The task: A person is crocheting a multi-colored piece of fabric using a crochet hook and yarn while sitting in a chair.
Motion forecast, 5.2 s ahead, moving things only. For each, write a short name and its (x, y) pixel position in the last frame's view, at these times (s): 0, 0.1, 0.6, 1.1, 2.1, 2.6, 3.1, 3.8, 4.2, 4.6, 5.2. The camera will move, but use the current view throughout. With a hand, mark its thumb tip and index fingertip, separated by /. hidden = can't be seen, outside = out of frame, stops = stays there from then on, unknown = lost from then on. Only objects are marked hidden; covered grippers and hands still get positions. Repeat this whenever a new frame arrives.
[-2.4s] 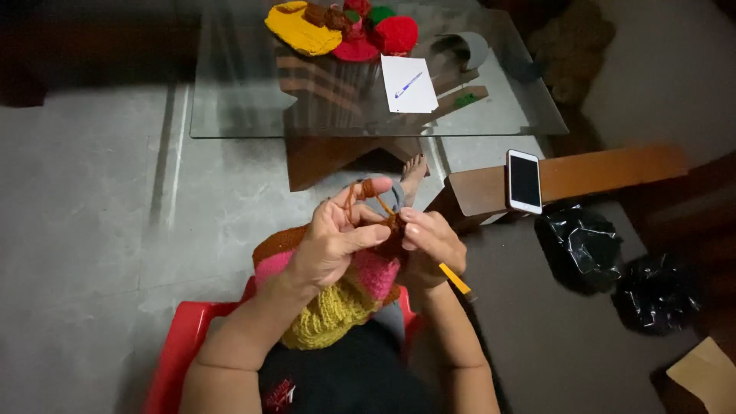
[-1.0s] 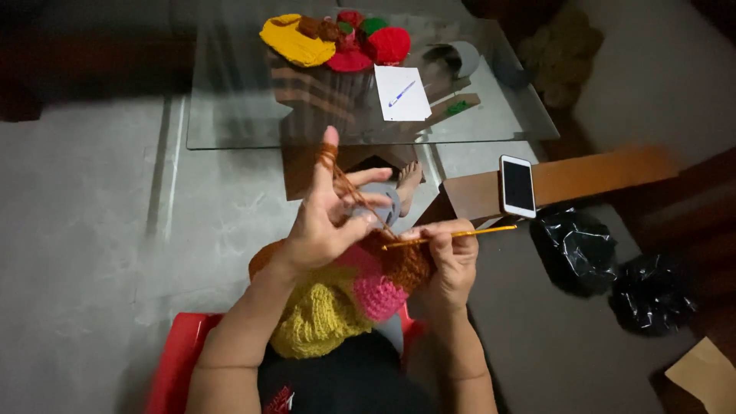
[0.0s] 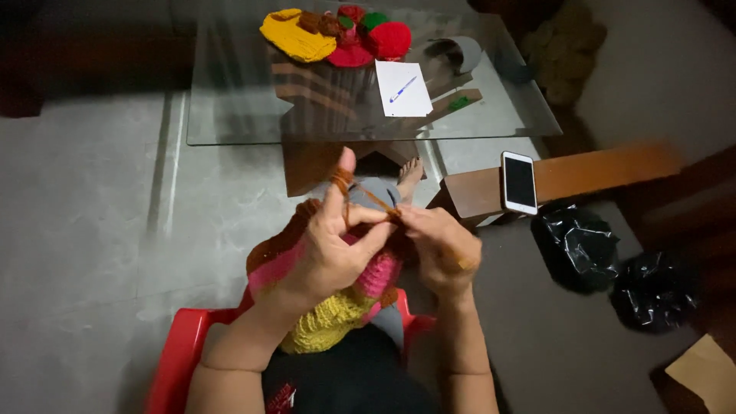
orange crochet hook: (430, 235) (402, 216) (452, 245) (433, 226) (428, 230) (436, 245) (458, 255) (466, 251) (453, 232) (460, 235) (481, 226)
left hand: (389, 224)/(346, 148) (392, 230)/(363, 155) (375, 239)/(375, 185) (396, 236)/(382, 176) (407, 229)/(375, 159) (401, 237)/(390, 168) (369, 234)/(371, 194) (386, 239)/(383, 198) (406, 231)/(389, 182) (399, 229)/(383, 183) (375, 210)/(367, 175)
right hand: (402, 229)/(399, 219) (393, 235)/(391, 231) (476, 252)/(451, 245) (439, 233)/(423, 222) (432, 244)/(411, 225) (435, 261)/(421, 242) (477, 270)/(453, 251) (489, 258)/(473, 247) (463, 238)/(449, 225) (472, 243)/(456, 229) (497, 232)/(480, 221)

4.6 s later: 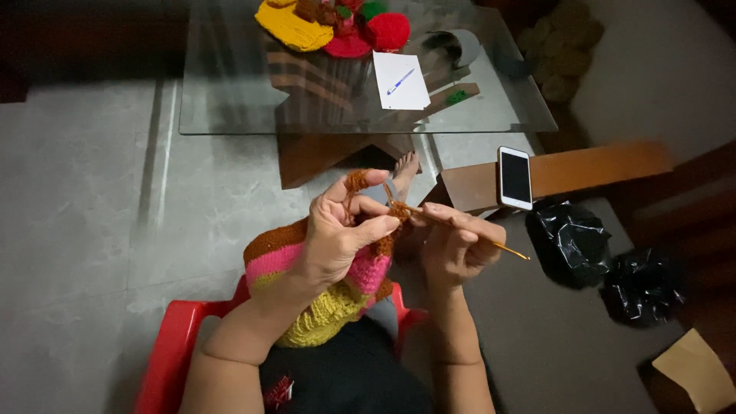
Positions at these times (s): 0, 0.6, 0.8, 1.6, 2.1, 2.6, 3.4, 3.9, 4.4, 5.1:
orange crochet hook: (462, 230) (483, 221) (459, 218) (454, 224) (453, 228) (405, 217) (439, 201) (436, 203) (449, 216) (448, 213)
yellow, pink and brown crocheted fabric: (329, 285) (331, 281) (332, 282) (331, 282) (330, 283) (329, 284) (334, 271) (333, 270) (333, 278) (333, 282)
left hand: (401, 223)/(385, 176) (377, 204)/(369, 168) (376, 210)/(375, 180) (383, 217)/(382, 193) (381, 217)/(380, 194) (379, 210)/(360, 153) (334, 171)/(339, 177) (351, 167)/(339, 149) (395, 246)/(352, 128) (388, 225)/(356, 141)
right hand: (474, 239)/(458, 224) (499, 227)/(482, 217) (472, 224)/(455, 215) (461, 226)/(446, 221) (454, 229)/(442, 223) (392, 217)/(393, 207) (457, 202)/(437, 197) (455, 203)/(438, 201) (451, 215)/(441, 209) (454, 215)/(435, 209)

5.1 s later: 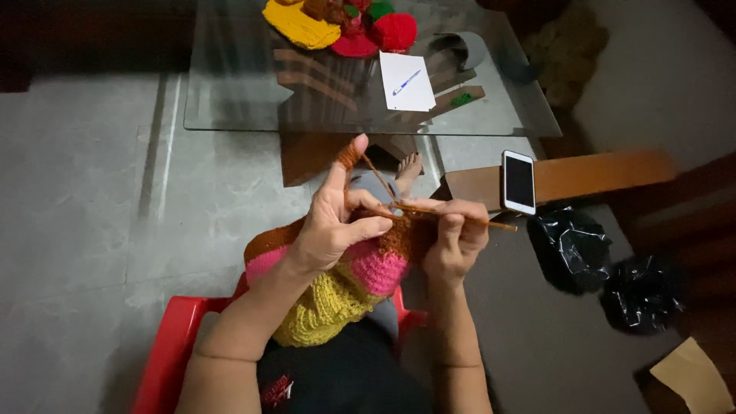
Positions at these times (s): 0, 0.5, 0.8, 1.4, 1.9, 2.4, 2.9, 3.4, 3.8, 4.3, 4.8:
orange crochet hook: (453, 216) (449, 210) (459, 213) (409, 227) (432, 230) (423, 224) (454, 223) (411, 216) (438, 235) (447, 242) (447, 226)
left hand: (393, 227)/(362, 141) (397, 235)/(379, 157) (390, 234)/(377, 158) (386, 224)/(369, 157) (402, 232)/(389, 168) (394, 219)/(382, 167) (389, 221)/(382, 182) (398, 223)/(352, 141) (379, 223)/(354, 138) (386, 236)/(371, 147) (389, 229)/(379, 157)
right hand: (460, 218)/(440, 212) (472, 210)/(452, 207) (482, 212)/(462, 211) (398, 238)/(400, 232) (435, 236)/(422, 224) (404, 238)/(414, 231) (474, 228)/(452, 225) (393, 224)/(400, 217) (440, 239)/(425, 230) (448, 246)/(436, 238) (464, 229)/(444, 224)

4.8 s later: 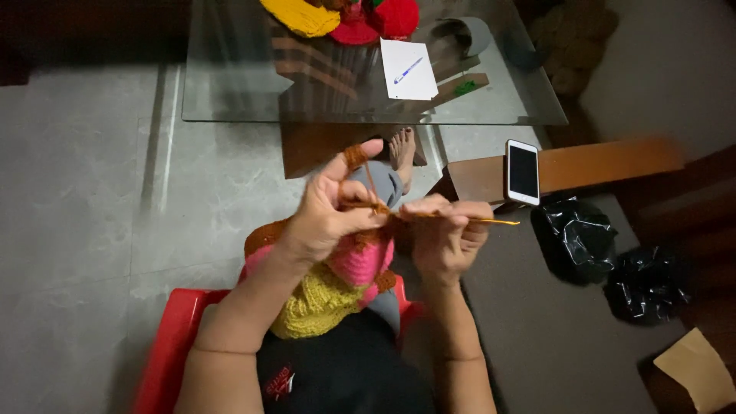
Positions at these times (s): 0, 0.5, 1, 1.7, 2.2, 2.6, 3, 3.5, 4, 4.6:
orange crochet hook: (449, 217) (444, 205) (417, 200) (441, 195) (445, 203) (436, 227) (389, 211) (444, 219) (422, 217) (433, 228)
left hand: (389, 221)/(379, 147) (379, 224)/(369, 146) (388, 220)/(381, 157) (376, 211)/(352, 131) (371, 206)/(348, 132) (378, 210)/(340, 128) (370, 208)/(338, 139) (373, 211)/(360, 149) (401, 214)/(367, 138) (381, 214)/(363, 141)
right hand: (466, 220)/(445, 216) (459, 205)/(441, 202) (405, 209)/(401, 203) (464, 184)/(444, 187) (465, 197)/(446, 204) (428, 229)/(416, 221) (375, 216)/(379, 211) (462, 223)/(442, 216) (417, 217)/(413, 208) (431, 234)/(415, 216)

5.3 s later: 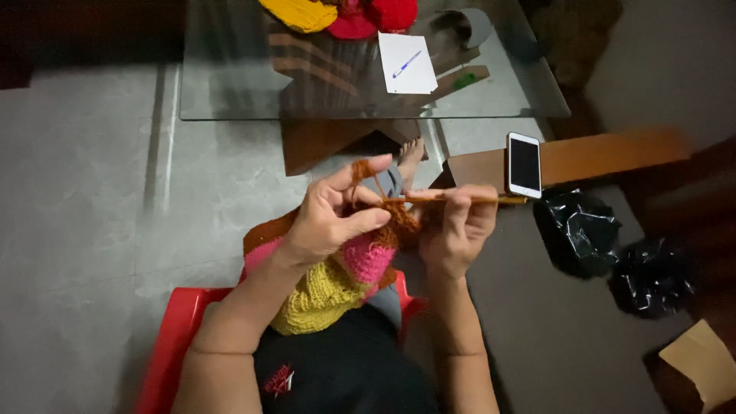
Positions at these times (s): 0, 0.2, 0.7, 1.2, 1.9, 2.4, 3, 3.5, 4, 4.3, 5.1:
orange crochet hook: (455, 199) (446, 189) (443, 187) (417, 212) (435, 220) (455, 225) (440, 210) (438, 195) (445, 141) (438, 146) (487, 262)
yellow, pink and brown crocheted fabric: (329, 274) (334, 269) (334, 268) (323, 273) (334, 265) (344, 264) (329, 254) (326, 237) (329, 194) (324, 186) (327, 278)
left hand: (392, 221)/(390, 163) (366, 195)/(370, 181) (354, 200)/(327, 106) (403, 227)/(365, 141) (347, 160)/(345, 132) (363, 188)/(328, 201) (414, 207)/(375, 126) (416, 195)/(397, 115) (403, 144)/(388, 74) (392, 140)/(379, 78) (402, 233)/(417, 163)
right hand: (467, 199)/(453, 196) (459, 182)/(447, 184) (459, 178)/(447, 184) (415, 206)/(416, 209) (449, 209)/(440, 210) (472, 213)/(460, 216) (425, 199)/(427, 198) (440, 200)/(436, 196) (446, 137)/(443, 137) (442, 146)/(438, 147) (500, 274)/(484, 261)

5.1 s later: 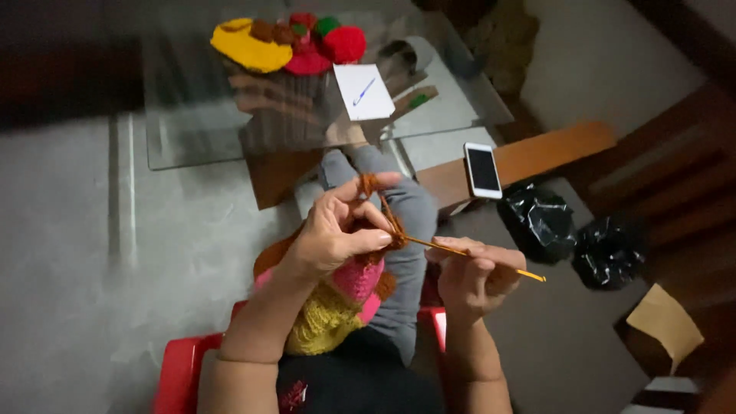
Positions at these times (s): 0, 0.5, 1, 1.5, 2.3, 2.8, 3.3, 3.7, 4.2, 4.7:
orange crochet hook: (471, 255) (468, 229) (437, 243) (445, 238) (472, 233) (472, 242) (461, 228) (443, 216) (433, 237) (446, 221)
yellow, pink and brown crocheted fabric: (331, 294) (345, 276) (341, 279) (334, 273) (336, 283) (335, 284) (331, 278) (332, 278) (336, 281) (331, 279)
left hand: (394, 241)/(396, 178) (420, 237)/(407, 182) (426, 245)/(414, 184) (419, 233)/(408, 184) (414, 235)/(396, 173) (393, 237)/(399, 186) (412, 239)/(400, 182) (411, 238)/(397, 182) (408, 240)/(400, 185) (408, 227)/(386, 175)
right hand: (484, 263)/(468, 255) (483, 231)/(468, 224) (419, 249)/(428, 244) (433, 237)/(431, 232) (487, 240)/(472, 232) (489, 245)/(475, 239) (477, 228)/(462, 224) (458, 214)/(441, 215) (424, 238)/(418, 232) (455, 221)/(447, 215)

